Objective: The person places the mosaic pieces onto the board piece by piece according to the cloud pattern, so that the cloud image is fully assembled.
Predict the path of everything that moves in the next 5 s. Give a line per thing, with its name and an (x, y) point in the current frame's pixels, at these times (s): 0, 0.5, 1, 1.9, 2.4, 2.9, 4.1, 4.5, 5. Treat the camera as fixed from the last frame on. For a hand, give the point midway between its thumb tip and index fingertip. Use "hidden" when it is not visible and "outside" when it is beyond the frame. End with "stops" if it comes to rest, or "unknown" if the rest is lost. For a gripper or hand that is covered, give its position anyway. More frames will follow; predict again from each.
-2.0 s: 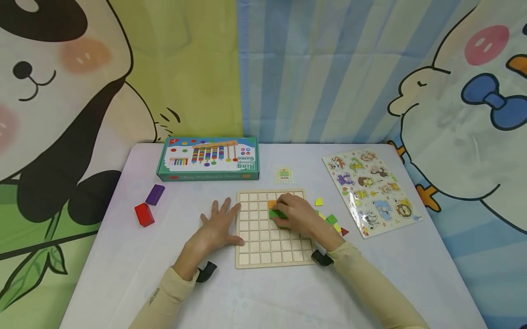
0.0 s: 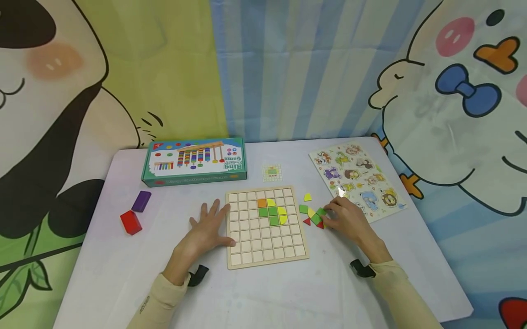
green square tile: (321, 212) (320, 211) (319, 207) (273, 214) (264, 219) stops
right hand: (322, 215) (321, 214) (318, 210) (270, 215) (262, 222) (261, 224) (296, 208) (311, 210) (325, 218)

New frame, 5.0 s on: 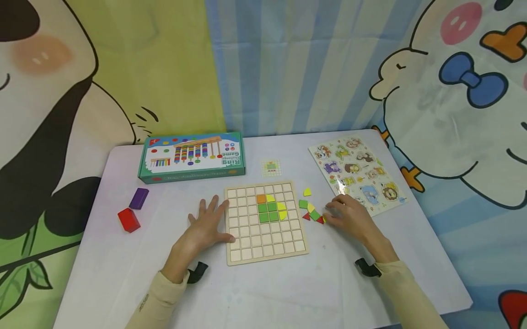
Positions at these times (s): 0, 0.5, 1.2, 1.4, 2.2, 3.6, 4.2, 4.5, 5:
yellow quarter-circle tile: (325, 217) (327, 217) (326, 217) (326, 216) (301, 200) (252, 199) stops
right hand: (325, 214) (325, 219) (326, 220) (325, 220) (303, 203) (250, 202) (256, 199) (275, 195) (307, 196)

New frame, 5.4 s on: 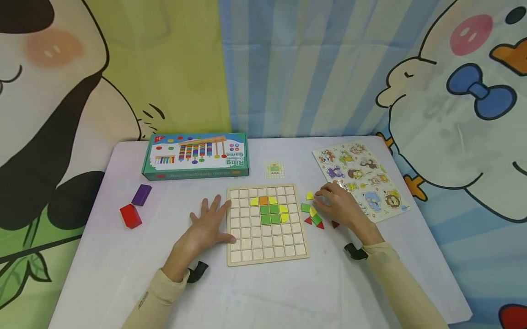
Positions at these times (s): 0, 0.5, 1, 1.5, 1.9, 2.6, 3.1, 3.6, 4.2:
green square tile: (306, 207) (306, 207) (306, 207) (301, 201) (276, 199) (254, 209) stops
right hand: (314, 200) (310, 204) (305, 210) (300, 205) (276, 204) (253, 211) (253, 211) (272, 205) (307, 217)

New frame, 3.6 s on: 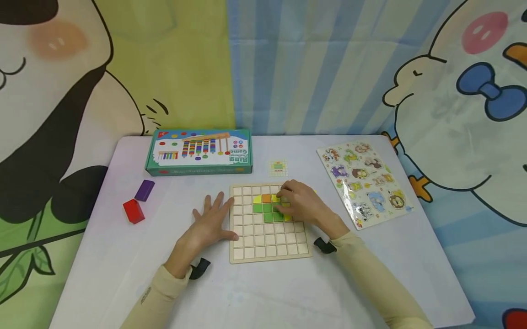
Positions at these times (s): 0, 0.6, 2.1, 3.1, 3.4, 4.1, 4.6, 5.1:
green square tile: hidden (320, 216) (311, 207) (260, 218) stops
right hand: (275, 204) (311, 216) (311, 210) (258, 220) (256, 221) (282, 204) (310, 196) (314, 198)

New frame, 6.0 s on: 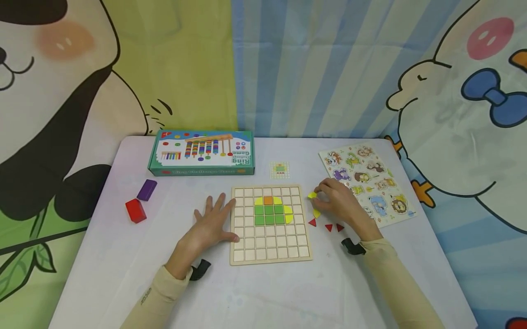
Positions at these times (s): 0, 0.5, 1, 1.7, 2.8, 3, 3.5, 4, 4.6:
yellow quarter-circle tile: (312, 196) (284, 194) (251, 205) (249, 211) stops
yellow quarter-circle tile: (317, 213) (317, 213) (317, 213) (317, 213) hidden hidden (317, 212) (317, 212) (307, 205)
right hand: (313, 198) (284, 198) (251, 207) (248, 212) (286, 201) (300, 204) (316, 215) (317, 215) (306, 207)

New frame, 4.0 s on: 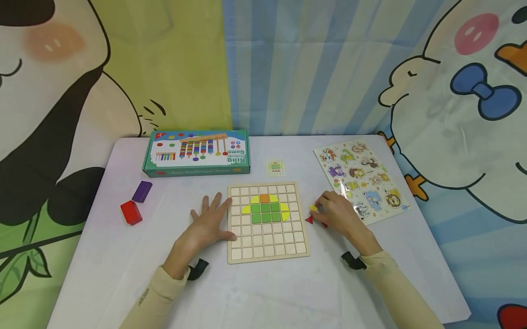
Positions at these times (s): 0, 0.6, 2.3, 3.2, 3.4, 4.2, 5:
yellow quarter-circle tile: (313, 208) (303, 202) (247, 218) stops
right hand: (313, 211) (302, 204) (244, 221) (246, 220) (253, 216) (319, 211) (326, 226)

